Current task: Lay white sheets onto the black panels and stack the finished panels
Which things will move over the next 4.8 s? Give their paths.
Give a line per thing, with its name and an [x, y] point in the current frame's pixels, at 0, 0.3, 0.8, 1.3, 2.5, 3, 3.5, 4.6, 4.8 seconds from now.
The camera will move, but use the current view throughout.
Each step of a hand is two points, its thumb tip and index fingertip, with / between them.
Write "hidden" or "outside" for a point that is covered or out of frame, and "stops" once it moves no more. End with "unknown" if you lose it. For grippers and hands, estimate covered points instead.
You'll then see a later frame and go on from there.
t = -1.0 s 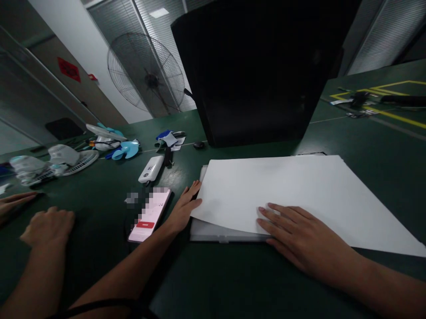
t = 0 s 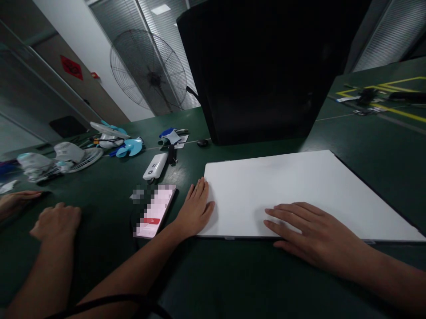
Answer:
black glossy panel: hidden hidden hidden hidden outside outside [290, 196] [285, 222] [285, 222]
opaque white sheet: [288, 195] [285, 194] [280, 192] [294, 189] outside outside hidden [278, 186] [280, 188]
left hand: [212, 203]/[210, 184] [212, 203]/[211, 184] [233, 241]/[235, 221] [235, 231]/[244, 227] [360, 184]/[368, 181] [303, 200]/[325, 197] [231, 233]/[251, 217] [223, 204]/[221, 185] [223, 205]/[222, 185]
right hand: [281, 240]/[266, 223] [296, 258]/[269, 245] [303, 266]/[271, 248] [307, 258]/[282, 242] outside/[418, 203] outside/[415, 162] unknown

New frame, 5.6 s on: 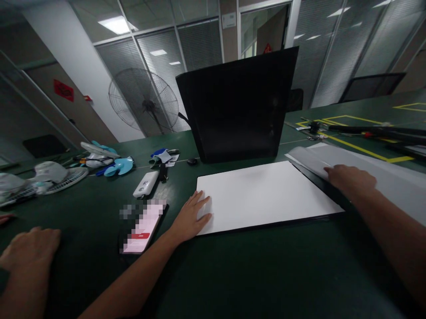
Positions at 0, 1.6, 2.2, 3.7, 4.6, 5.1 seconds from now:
glossy translucent film: [363, 175] [260, 198] [256, 198] hidden hidden hidden
clear plate with edge tabs: [369, 175] [369, 175] [369, 178] [255, 197] [252, 198] [252, 198]
matte translucent white sheet: hidden hidden hidden [372, 180] [376, 182] [312, 190]
left hand: [210, 215]/[209, 198] [208, 211]/[206, 197] [209, 211]/[206, 197] [204, 208]/[205, 197] [201, 207]/[200, 194] [198, 199]/[197, 189]
right hand: [325, 167]/[336, 171] [327, 170]/[337, 168] [321, 170]/[336, 171] [297, 177]/[303, 175] [323, 173]/[329, 171] [274, 199]/[270, 197]

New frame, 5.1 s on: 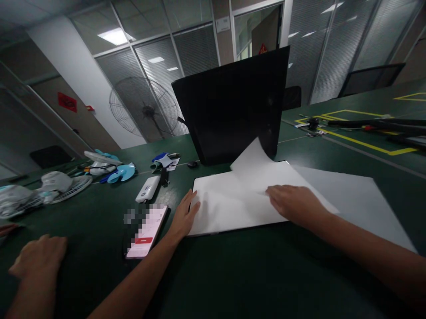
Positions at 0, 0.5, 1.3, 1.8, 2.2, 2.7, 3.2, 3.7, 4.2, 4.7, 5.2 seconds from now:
matte translucent white sheet: [310, 188] [257, 193] [253, 194] [254, 195] [256, 186] [310, 198] [366, 181] [388, 175] [389, 173] [378, 171] [379, 168]
left hand: [199, 201]/[197, 192] [201, 209]/[199, 192] [203, 208]/[206, 197] [203, 205]/[204, 198] [221, 231]/[228, 214] [238, 229]/[243, 225] [292, 206]/[301, 205] [309, 186]/[317, 184] [299, 184]/[306, 182] [299, 184]/[310, 181] [297, 182]/[300, 180]
right hand: [273, 198]/[270, 196] [253, 235]/[238, 217] [258, 230]/[245, 213] [261, 234]/[252, 230] [268, 225]/[256, 220] [326, 277]/[289, 257] unknown

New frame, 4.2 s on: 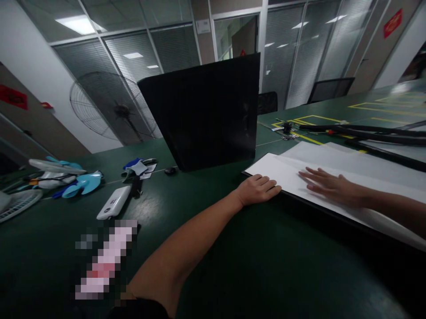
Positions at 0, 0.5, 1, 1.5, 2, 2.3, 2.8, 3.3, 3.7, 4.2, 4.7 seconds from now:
black glossy panel: hidden hidden hidden [310, 209] [315, 212] [310, 210] [244, 216] [227, 195] [235, 219] stops
opaque white sheet: hidden hidden hidden hidden hidden [338, 175] [334, 173] [266, 200] [229, 194] stops
clear plate with edge tabs: hidden hidden hidden hidden hidden hidden hidden hidden [332, 168] [332, 168] [339, 175]
matte translucent white sheet: [346, 182] [335, 180] [333, 180] [331, 176] [337, 175] [339, 179] stops
left hand: [273, 191]/[279, 188] [273, 190]/[283, 187] [271, 188]/[274, 186] [271, 186]/[272, 185] [271, 190]/[282, 188] [264, 216]/[277, 210] [206, 271]/[224, 245] [173, 211]/[173, 203] [181, 221]/[175, 205] [173, 217]/[179, 209] [183, 226]/[178, 211]
right hand: [309, 186]/[300, 173] [302, 177]/[300, 164] [289, 186]/[282, 171] [290, 183]/[283, 169] [301, 187]/[291, 175] [304, 182]/[294, 176] [303, 181]/[302, 181] [249, 236]/[230, 229] [222, 226]/[209, 215] [312, 170]/[326, 169] [296, 168]/[302, 171]

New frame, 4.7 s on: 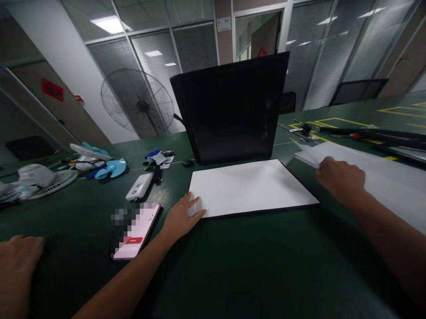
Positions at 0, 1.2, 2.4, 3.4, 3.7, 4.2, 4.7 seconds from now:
glossy translucent film: hidden hidden [362, 175] [355, 180] [271, 187] [249, 192] [246, 189]
clear plate with edge tabs: [366, 177] [247, 187] [244, 187] hidden hidden hidden hidden
matte translucent white sheet: [373, 177] [373, 177] [262, 186] [241, 188] [241, 188] hidden hidden
left hand: [204, 211]/[198, 198] [197, 208]/[199, 199] [200, 205]/[193, 195] [199, 209]/[197, 200] [197, 206]/[197, 200] stops
right hand: [317, 168]/[323, 171] [318, 170]/[327, 168] [249, 221]/[238, 195] [314, 158]/[319, 158] [254, 198]/[250, 183] [258, 195]/[255, 180] [277, 179]/[284, 172]

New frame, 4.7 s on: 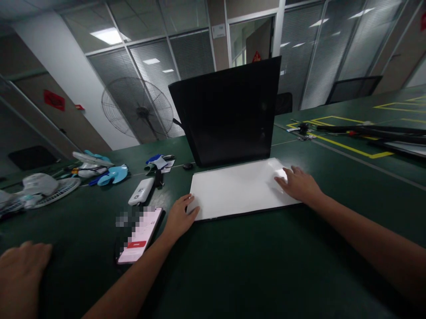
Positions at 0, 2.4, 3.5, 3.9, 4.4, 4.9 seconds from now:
black glossy panel: hidden hidden hidden hidden [314, 183] [325, 188]
glossy translucent film: [245, 189] [397, 192] [350, 175] [339, 168] [329, 162] hidden
left hand: [197, 206]/[195, 198] [304, 202]/[312, 197] [307, 191]/[315, 188] [307, 190]/[310, 188] [302, 183]/[306, 182] [299, 199]/[309, 195]

